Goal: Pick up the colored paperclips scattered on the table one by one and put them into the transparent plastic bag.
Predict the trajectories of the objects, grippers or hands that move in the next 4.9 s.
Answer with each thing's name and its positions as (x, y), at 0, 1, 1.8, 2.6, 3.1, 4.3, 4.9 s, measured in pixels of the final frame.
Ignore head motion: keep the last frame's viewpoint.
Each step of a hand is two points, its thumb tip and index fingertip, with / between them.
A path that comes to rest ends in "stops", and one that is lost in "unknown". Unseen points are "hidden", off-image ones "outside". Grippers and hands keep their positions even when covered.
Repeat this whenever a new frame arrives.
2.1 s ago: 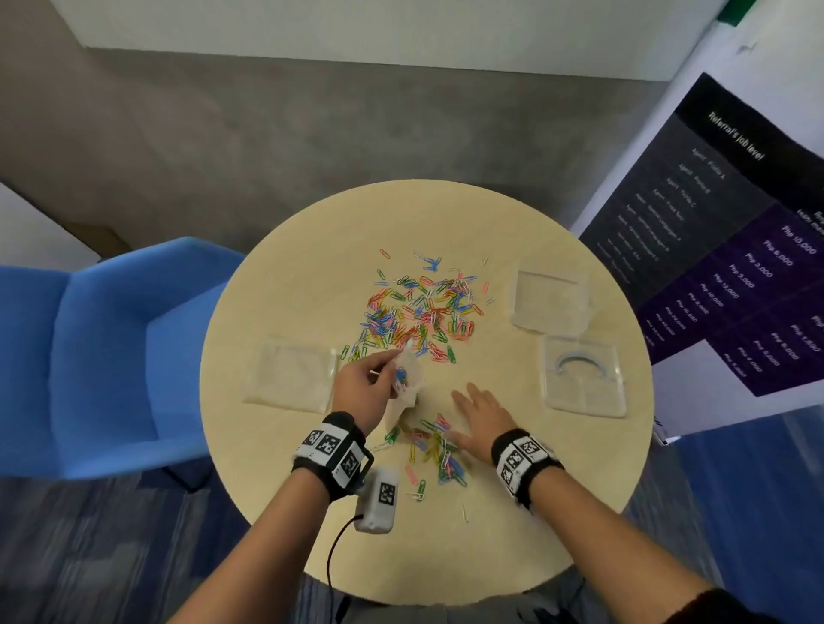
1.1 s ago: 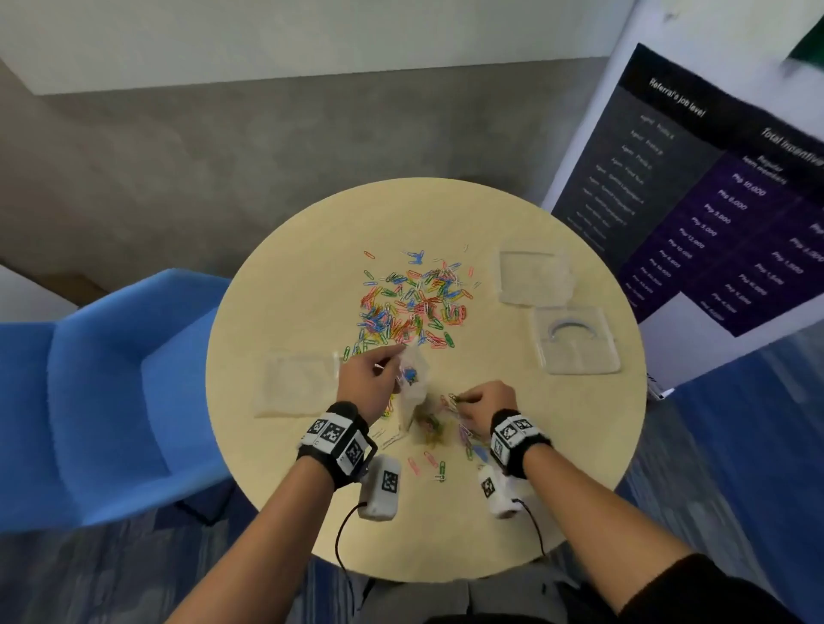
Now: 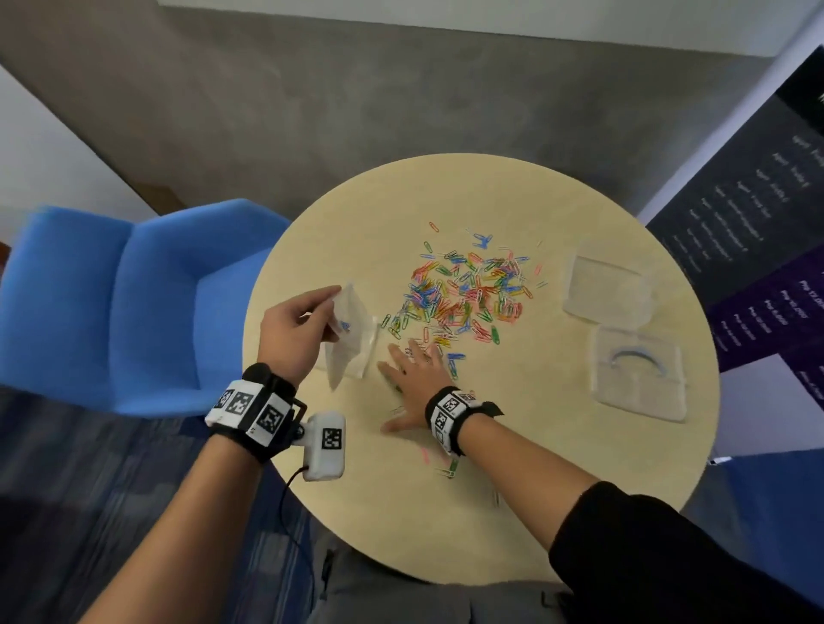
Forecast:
transparent plastic bag with paperclips: (346, 336) (434, 350) (430, 337) (404, 339) (434, 345) (418, 341) (433, 346)
bunch of mixed-color paperclips: (418, 345) (467, 321) (453, 316) hidden hidden hidden hidden
bunch of mixed-color paperclips: hidden hidden hidden (448, 384) (473, 344) hidden hidden
bunch of mixed-color paperclips: hidden hidden hidden hidden hidden (465, 408) (490, 389)
left hand: (332, 300)/(341, 290) (416, 321)/(427, 311) (410, 309)/(420, 296) (389, 308)/(398, 296) (418, 318)/(424, 308) (396, 321)/(410, 309) (419, 325)/(430, 313)
right hand: (381, 425)/(384, 361) (470, 315)/(463, 311) (461, 313)/(455, 308) (468, 408)/(452, 391) (473, 338)/(472, 328) (458, 419)/(454, 381) (492, 389)/(484, 381)

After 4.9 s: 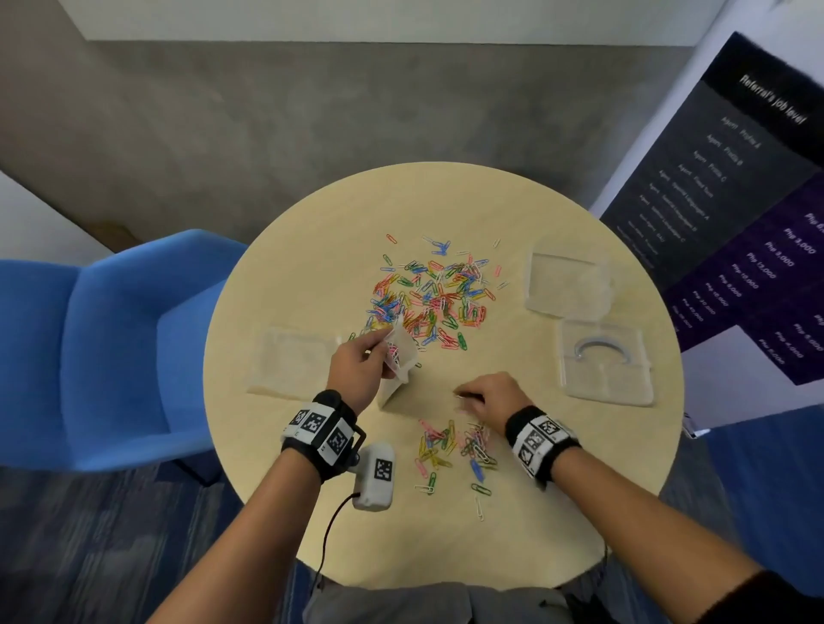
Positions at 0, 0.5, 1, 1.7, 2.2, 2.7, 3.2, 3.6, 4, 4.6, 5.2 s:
transparent plastic bag with paperclips: (397, 362) (415, 382) (409, 363) (407, 366) (414, 373) (428, 386) (408, 366) (404, 361) (407, 365) (403, 366) (408, 372)
bunch of mixed-color paperclips: (461, 396) (421, 346) hidden hidden hidden hidden hidden hidden hidden hidden hidden
bunch of mixed-color paperclips: (474, 445) (470, 441) (466, 437) (465, 427) (462, 430) (440, 361) (411, 354) hidden hidden hidden hidden
bunch of mixed-color paperclips: hidden hidden hidden hidden hidden hidden hidden (463, 417) (463, 417) (483, 455) (477, 436)
left hand: (379, 342)/(390, 329) (409, 350)/(417, 334) (388, 345)/(399, 332) (383, 350)/(394, 337) (397, 357)/(406, 342) (418, 360)/(430, 349) (390, 341)/(402, 326) (382, 340)/(394, 326) (389, 343)/(402, 328) (383, 348)/(394, 334) (390, 350)/(401, 337)
right hand: (464, 397)/(455, 389) (429, 353)/(416, 342) (430, 511)/(412, 493) (464, 516)/(447, 444) (476, 456)/(471, 448) (440, 363)/(436, 356) (429, 357)/(413, 352) (459, 505)/(430, 467) (457, 415)/(439, 385) (474, 532)/(486, 425) (473, 433)/(473, 429)

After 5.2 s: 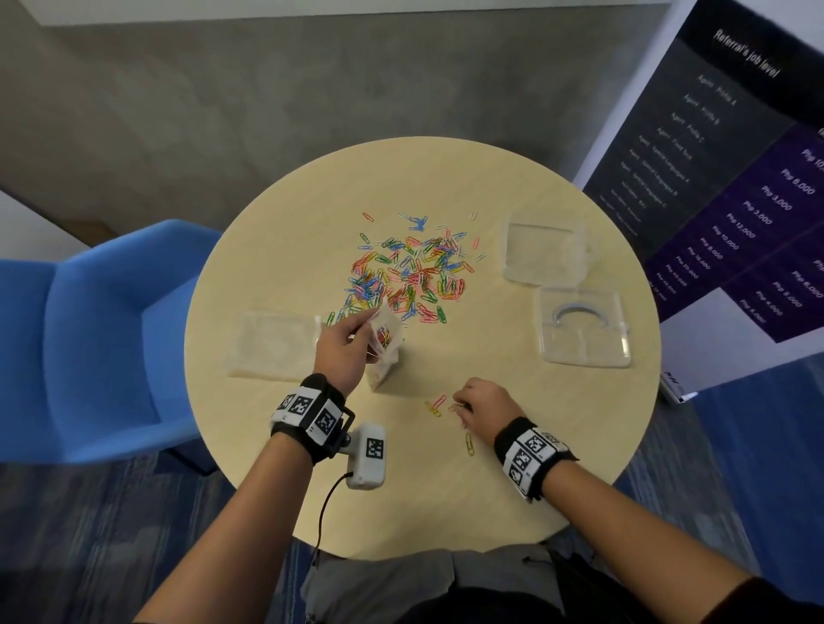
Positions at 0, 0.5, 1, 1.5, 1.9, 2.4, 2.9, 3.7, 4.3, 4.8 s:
transparent plastic bag with paperclips: (384, 345) (394, 354) (359, 351) (315, 366) (334, 359) (319, 363) (335, 354) (359, 356) (338, 343) (344, 342)
flat stack of empty plastic bags: (274, 345) (274, 345) (274, 345) (279, 320) (342, 293) (272, 285) stops
bunch of mixed-color paperclips: (458, 405) (400, 324) hidden hidden hidden hidden hidden hidden hidden hidden
bunch of mixed-color paperclips: hidden hidden hidden hidden hidden (380, 344) (410, 352) (361, 326) hidden hidden
bunch of mostly blue paperclips: hidden hidden hidden hidden hidden (359, 287) (359, 287) (359, 287) (361, 296) (366, 307)
left hand: (365, 324)/(375, 311) (382, 328)/(394, 314) (330, 332)/(343, 314) (292, 351)/(303, 331) (319, 344)/(332, 324) (299, 354)/(311, 335) (317, 335)/(329, 318) (349, 321)/(359, 308) (318, 324)/(329, 311) (327, 324)/(339, 308)
right hand: (453, 403)/(454, 399) (401, 323)/(401, 313) (397, 292)/(379, 292) (357, 346)/(342, 323) (397, 362)/(372, 341) (383, 376)/(365, 352) (427, 354)/(421, 350) (374, 333)/(356, 319) (353, 312)/(360, 276) (378, 300)/(373, 303)

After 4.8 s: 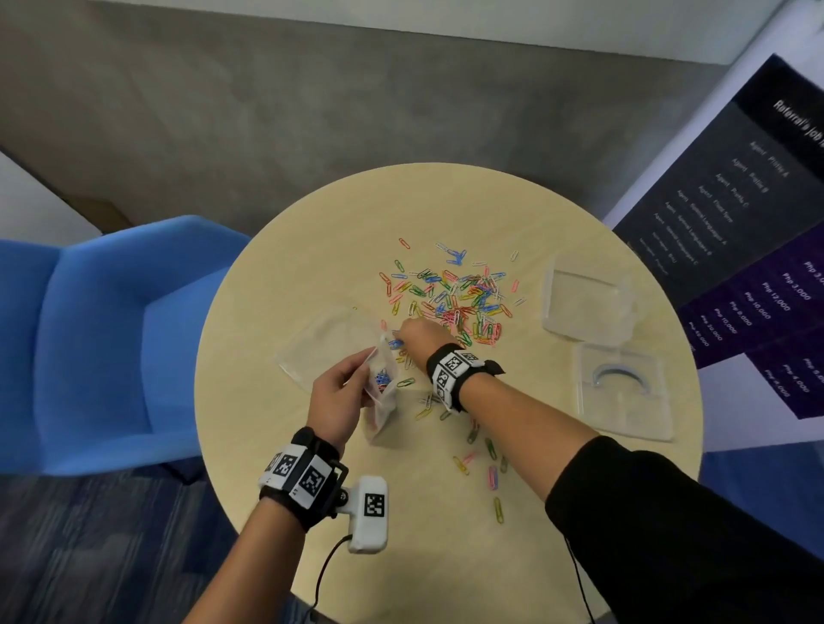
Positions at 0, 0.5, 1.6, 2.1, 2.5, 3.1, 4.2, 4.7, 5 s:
transparent plastic bag with paperclips: (381, 389) (392, 387) (360, 390) (364, 387) (380, 390) (411, 397) (386, 398) (406, 400) (420, 399)
bunch of mostly blue paperclips: (397, 342) (427, 339) (358, 387) (363, 385) (382, 384) hidden hidden hidden hidden
bunch of mixed-color paperclips: hidden hidden hidden hidden (427, 408) (436, 382) hidden hidden hidden
bunch of mixed-color paperclips: hidden hidden hidden hidden hidden hidden (472, 419) (482, 419) (465, 385)
left hand: (364, 367)/(379, 351) (382, 360)/(392, 346) (331, 375)/(344, 357) (335, 374)/(347, 357) (359, 371)/(371, 357) (408, 374)/(418, 369) (366, 381)/(379, 367) (395, 378)/(406, 371) (413, 379)/(423, 377)
right hand: (411, 337)/(404, 338) (431, 343)/(424, 334) (350, 311)/(348, 312) (388, 373)/(376, 347) (447, 422)/(428, 411) (429, 371)/(426, 362) (463, 459)/(452, 401) (490, 423)/(478, 421) (461, 390)/(458, 380)

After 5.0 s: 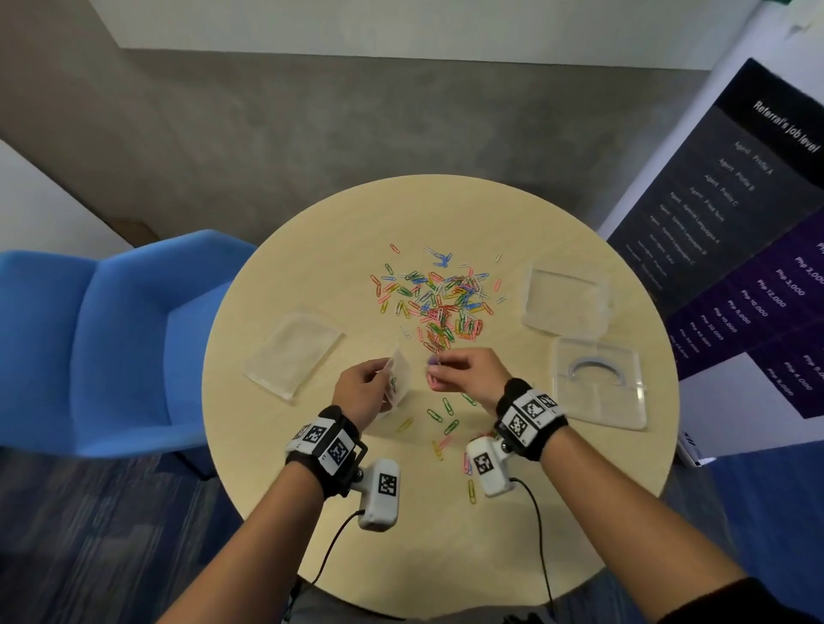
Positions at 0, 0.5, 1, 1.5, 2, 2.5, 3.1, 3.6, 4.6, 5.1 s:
transparent plastic bag with paperclips: (394, 383) (383, 391) (366, 393) (362, 393) (369, 392) (369, 389) (383, 391) (388, 379) (383, 373) (386, 368)
bunch of mixed-color paperclips: (435, 371) (387, 371) hidden hidden hidden hidden hidden hidden hidden hidden
bunch of mixed-color paperclips: hidden hidden (441, 426) (479, 443) (460, 424) (431, 424) (436, 425) (403, 357) hidden hidden
bunch of mixed-color paperclips: hidden hidden hidden hidden hidden hidden (449, 322) (449, 322) (430, 328) (445, 328)
left hand: (388, 365)/(398, 364) (376, 369)/(387, 363) (352, 371)/(368, 365) (347, 371)/(364, 365) (358, 371)/(373, 364) (358, 364)/(371, 358) (371, 372)/(384, 364) (377, 358)/(392, 350) (378, 336)/(385, 344) (382, 331)/(388, 337)
right hand: (431, 375)/(429, 367) (397, 355)/(383, 354) (454, 411)/(447, 381) (462, 461)/(506, 413) (440, 463)/(499, 410) (407, 442)/(424, 385) (443, 437)/(446, 435) (401, 354)/(401, 360) (426, 351)/(426, 308) (447, 327)/(448, 328)

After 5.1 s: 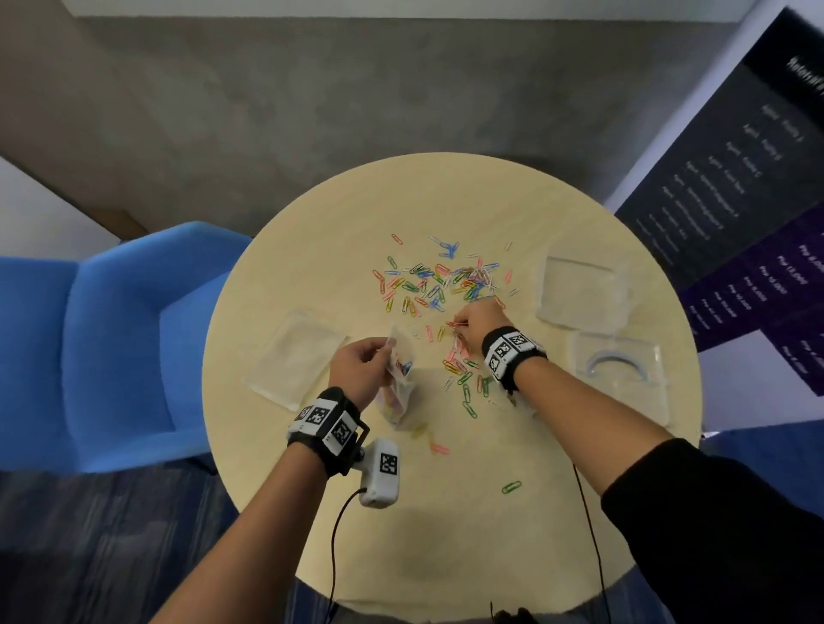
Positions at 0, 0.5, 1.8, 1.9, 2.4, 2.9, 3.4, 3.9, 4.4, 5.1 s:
transparent plastic bag with paperclips: (398, 380) (411, 365) (405, 361) (406, 360) (411, 361) (410, 367) (410, 366) (394, 358) stops
bunch of mixed-color paperclips: (456, 327) (425, 333) hidden hidden hidden hidden hidden hidden hidden hidden
bunch of mixed-color paperclips: (479, 280) (479, 280) (467, 296) (468, 299) (416, 325) (413, 333) hidden hidden hidden hidden
small bunch of blue paperclips: (447, 248) (447, 248) (447, 248) (447, 248) (447, 248) (447, 248) (447, 248) (447, 248) (421, 273) (439, 296)
left hand: (391, 340)/(398, 346) (406, 329)/(417, 329) (392, 330)/(399, 328) (395, 331)/(402, 328) (402, 327)/(411, 325) (402, 326)/(409, 321) (404, 326)/(413, 320) (374, 327)/(383, 320) (365, 332)/(373, 323) (380, 326)/(388, 319)
right hand: (458, 326)/(458, 325) (422, 337)/(421, 333) (478, 294)/(472, 291) (470, 299)/(470, 290) (420, 335)/(415, 326) (411, 340)/(407, 336) (412, 338)/(403, 322) (478, 238)/(500, 230) (415, 281)/(420, 255) (442, 304)/(439, 295)

